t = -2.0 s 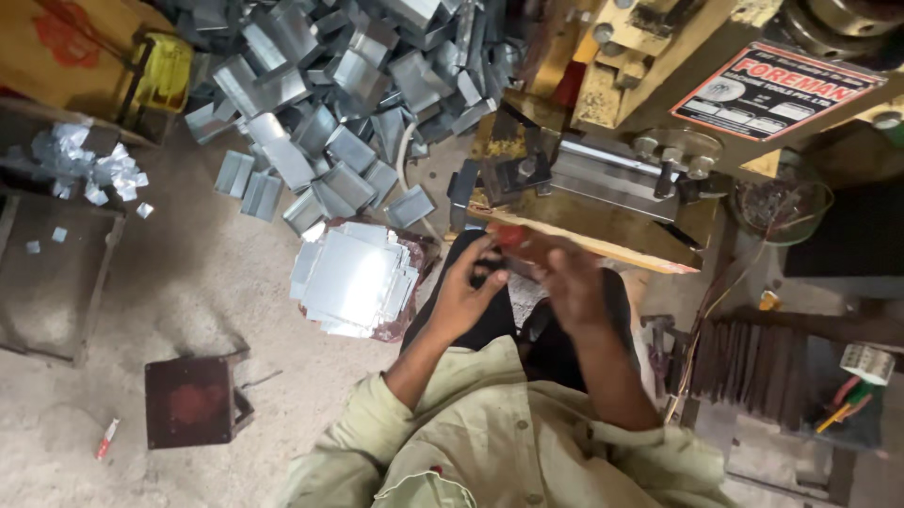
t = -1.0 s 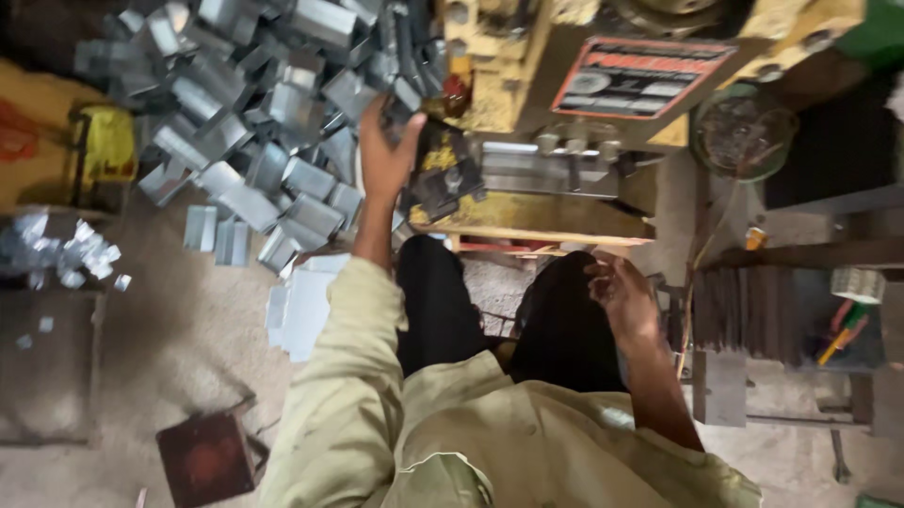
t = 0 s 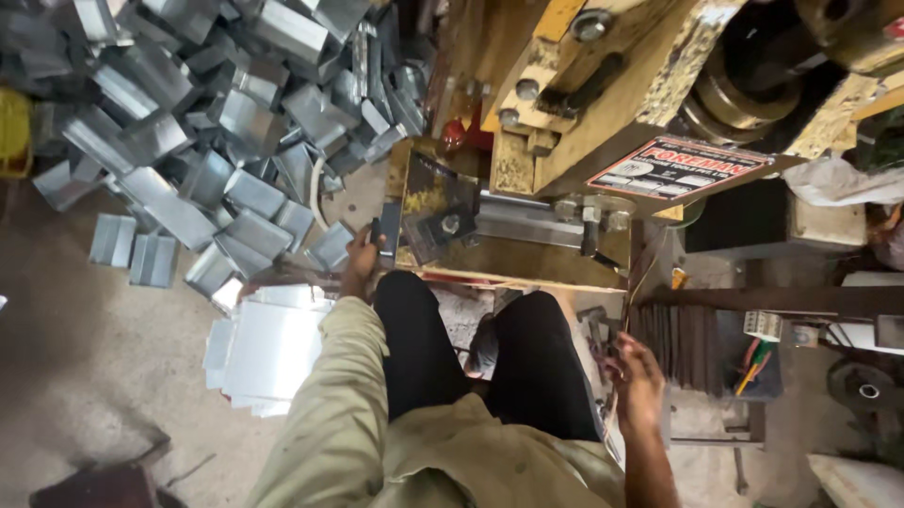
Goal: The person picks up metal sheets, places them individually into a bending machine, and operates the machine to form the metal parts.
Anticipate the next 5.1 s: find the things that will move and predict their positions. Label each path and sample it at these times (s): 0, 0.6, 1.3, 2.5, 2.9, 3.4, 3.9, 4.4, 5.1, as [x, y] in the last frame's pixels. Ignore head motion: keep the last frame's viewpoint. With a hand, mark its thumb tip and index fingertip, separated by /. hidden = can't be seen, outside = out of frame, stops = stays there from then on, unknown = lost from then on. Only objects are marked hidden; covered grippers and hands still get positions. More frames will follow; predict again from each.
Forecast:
notched silver metal sheet: [274, 349] [274, 349] [274, 349] [257, 356] [245, 361] [301, 356] [546, 305] [533, 267] [533, 263]
left hand: [393, 219]/[374, 201] [384, 232]/[371, 227] [363, 245]/[339, 234] [259, 355]/[210, 398] [236, 361]/[199, 407] [296, 366]/[298, 360] [462, 316]/[460, 322] [443, 279]/[454, 282] [417, 266]/[451, 261]
right hand: [627, 348]/[622, 335] [584, 340]/[577, 329] [581, 335]/[573, 323] [455, 297]/[441, 300] [437, 269]/[425, 270] [451, 281]/[415, 301] [562, 326]/[548, 303] [556, 295]/[577, 257] [602, 271]/[567, 249]

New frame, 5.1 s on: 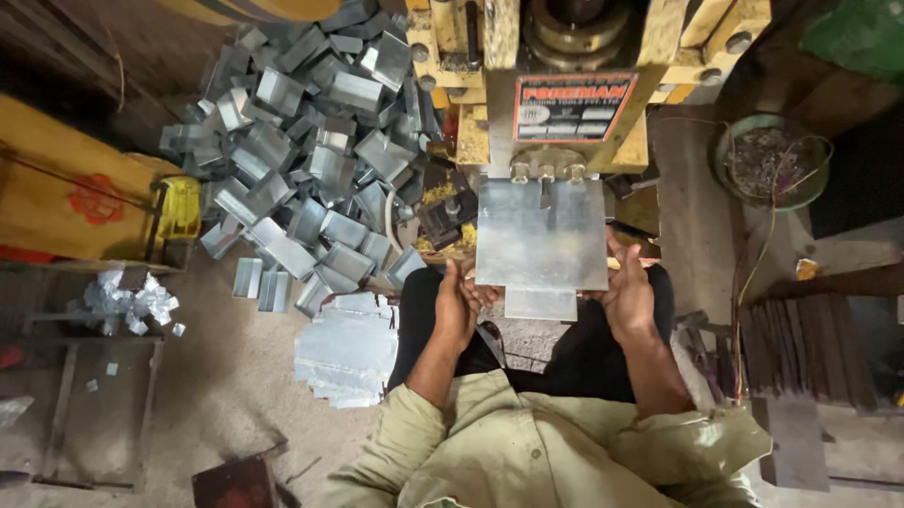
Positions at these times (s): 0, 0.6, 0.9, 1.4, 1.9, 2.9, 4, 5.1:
notched silver metal sheet: [541, 240] [566, 238] [542, 255] [543, 245] [546, 232] [553, 224] [550, 202] [547, 200]
left hand: [447, 263]/[484, 258] [479, 283]/[530, 266] [521, 287]/[515, 262] [488, 282]/[490, 269] [468, 256]/[500, 269] [502, 265]/[510, 261] [550, 212]/[567, 230] [500, 236]/[483, 203]
right hand: [635, 249]/[604, 235] [607, 263]/[592, 251] [608, 320]/[593, 337] [638, 286]/[589, 271] [662, 252]/[587, 246] [563, 271]/[538, 279] [601, 264]/[565, 274] [571, 237]/[605, 206]

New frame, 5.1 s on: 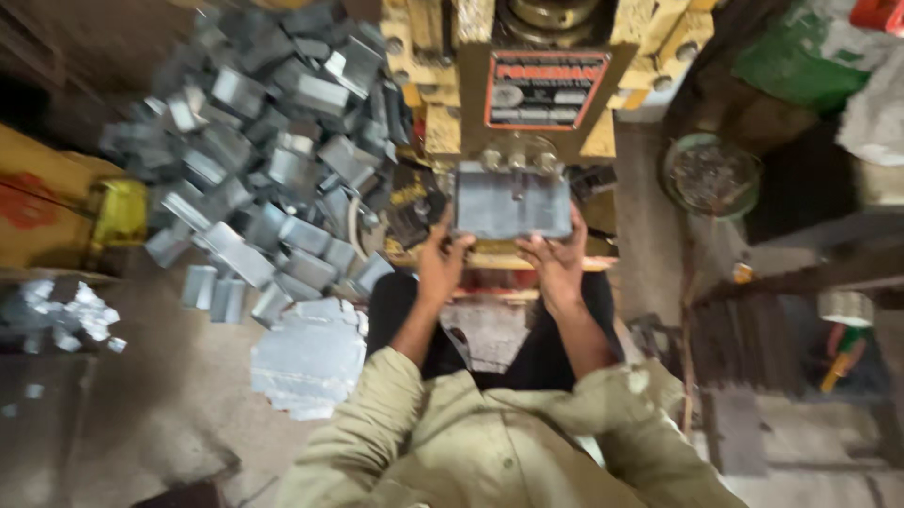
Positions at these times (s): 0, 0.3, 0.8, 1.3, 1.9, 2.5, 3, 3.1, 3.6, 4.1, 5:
notched silver metal sheet: [513, 202] [512, 204] [528, 195] [422, 291] hidden hidden hidden hidden hidden hidden hidden
notched silver metal sheet: [308, 358] [308, 358] [308, 358] [308, 358] [308, 358] [308, 358] [313, 362] [313, 361] [314, 364] [297, 366] [516, 257]
left hand: [468, 237]/[451, 205] [471, 237]/[446, 210] [485, 239]/[461, 195] [391, 334]/[390, 321] [326, 282]/[295, 266] [363, 363]/[351, 336] [303, 381]/[258, 414] [295, 381]/[261, 419] [279, 382]/[250, 414] [254, 375]/[238, 383] [460, 291]/[460, 279]
right hand: [535, 238]/[566, 209] [533, 234]/[566, 204] [576, 227]/[580, 201] [488, 310]/[483, 282] [487, 309]/[473, 308] [480, 317]/[471, 316] [479, 314]/[468, 316] [479, 313]/[468, 316] [489, 315]/[478, 316] [488, 318]/[479, 318] [568, 290]/[567, 263]

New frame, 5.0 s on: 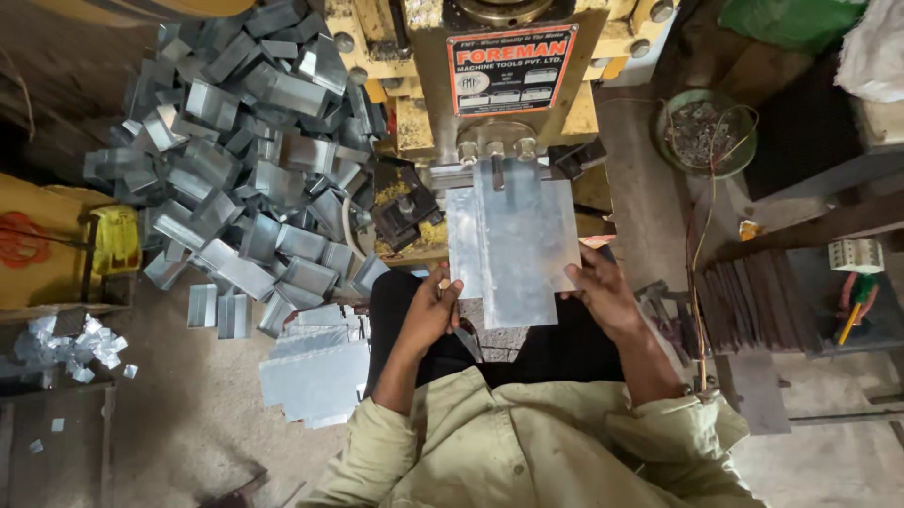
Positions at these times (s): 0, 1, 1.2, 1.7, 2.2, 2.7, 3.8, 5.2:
notched silver metal sheet: [513, 241] [506, 227] [513, 202] [521, 231] [507, 229] [500, 214] [500, 201] [497, 201]
left hand: [459, 282]/[459, 270] [424, 243]/[457, 252] [403, 244]/[446, 238] [482, 302]/[493, 258] [451, 264]/[456, 278] [428, 244]/[451, 249] [466, 246]/[458, 225] [470, 253]/[435, 220]
right hand: [568, 269]/[565, 241] [598, 212]/[566, 201] [609, 200]/[561, 200] [536, 362]/[517, 351] [597, 234]/[555, 240] [601, 213]/[549, 223] [508, 247]/[491, 257] [523, 250]/[556, 197]

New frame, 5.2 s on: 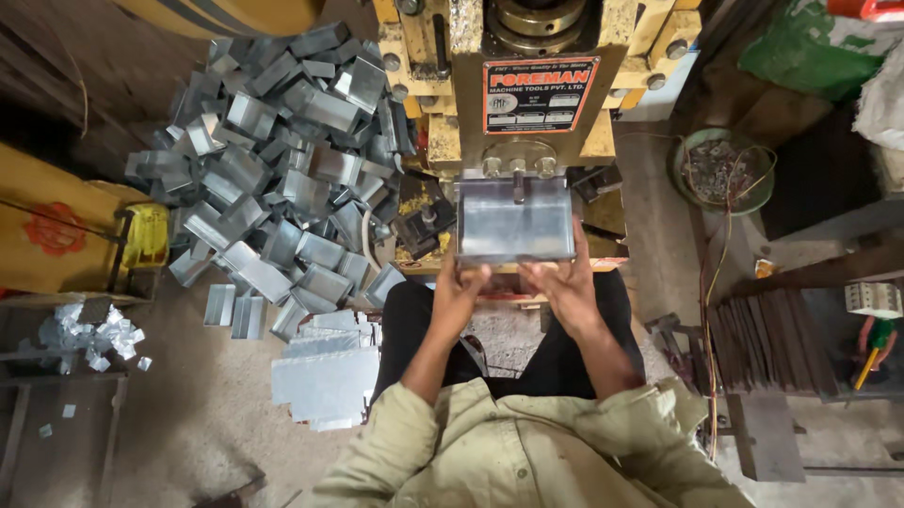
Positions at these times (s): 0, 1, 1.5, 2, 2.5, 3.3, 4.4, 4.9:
notched silver metal sheet: [516, 222] [535, 217] [414, 323] hidden hidden hidden hidden hidden
notched silver metal sheet: [325, 381] [325, 381] [325, 381] [325, 381] [331, 376] [338, 342] [528, 273] [523, 245]
left hand: [487, 268]/[455, 235] [489, 267]/[452, 232] [379, 341]/[379, 330] [316, 229]/[304, 226] [327, 404]/[299, 435] [301, 354]/[286, 350] [461, 300]/[471, 290] [460, 269]/[475, 267]
right hand: [538, 269]/[573, 221] [588, 243]/[586, 222] [477, 322]/[459, 296] [489, 322]/[476, 319] [497, 316]/[486, 319] [494, 321]/[484, 322] [579, 289]/[567, 274] [579, 261]/[587, 228]

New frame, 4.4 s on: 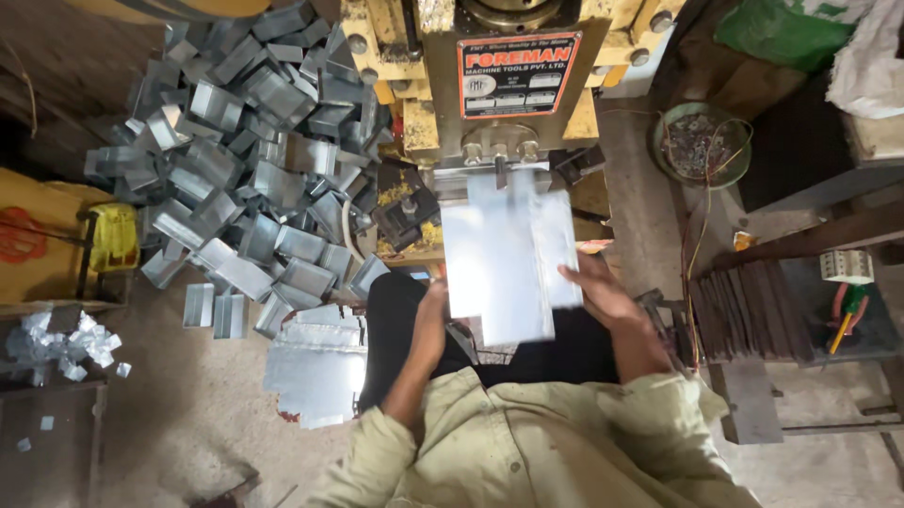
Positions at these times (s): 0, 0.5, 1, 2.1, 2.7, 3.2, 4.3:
notched silver metal sheet: [510, 257] [504, 229] [514, 208] [510, 231] [510, 221] [528, 215] [500, 195]
left hand: [443, 288]/[453, 277] [441, 257]/[457, 254] [400, 258]/[443, 249] [451, 272]/[454, 266] [438, 252]/[457, 259] [449, 257]/[489, 266] [495, 269]/[499, 257]
right hand: [561, 270]/[549, 257] [560, 243]/[567, 209] [606, 208]/[570, 205] [595, 246]/[549, 256] [606, 222]/[545, 235] [583, 221]/[573, 205] [555, 254]/[529, 254]

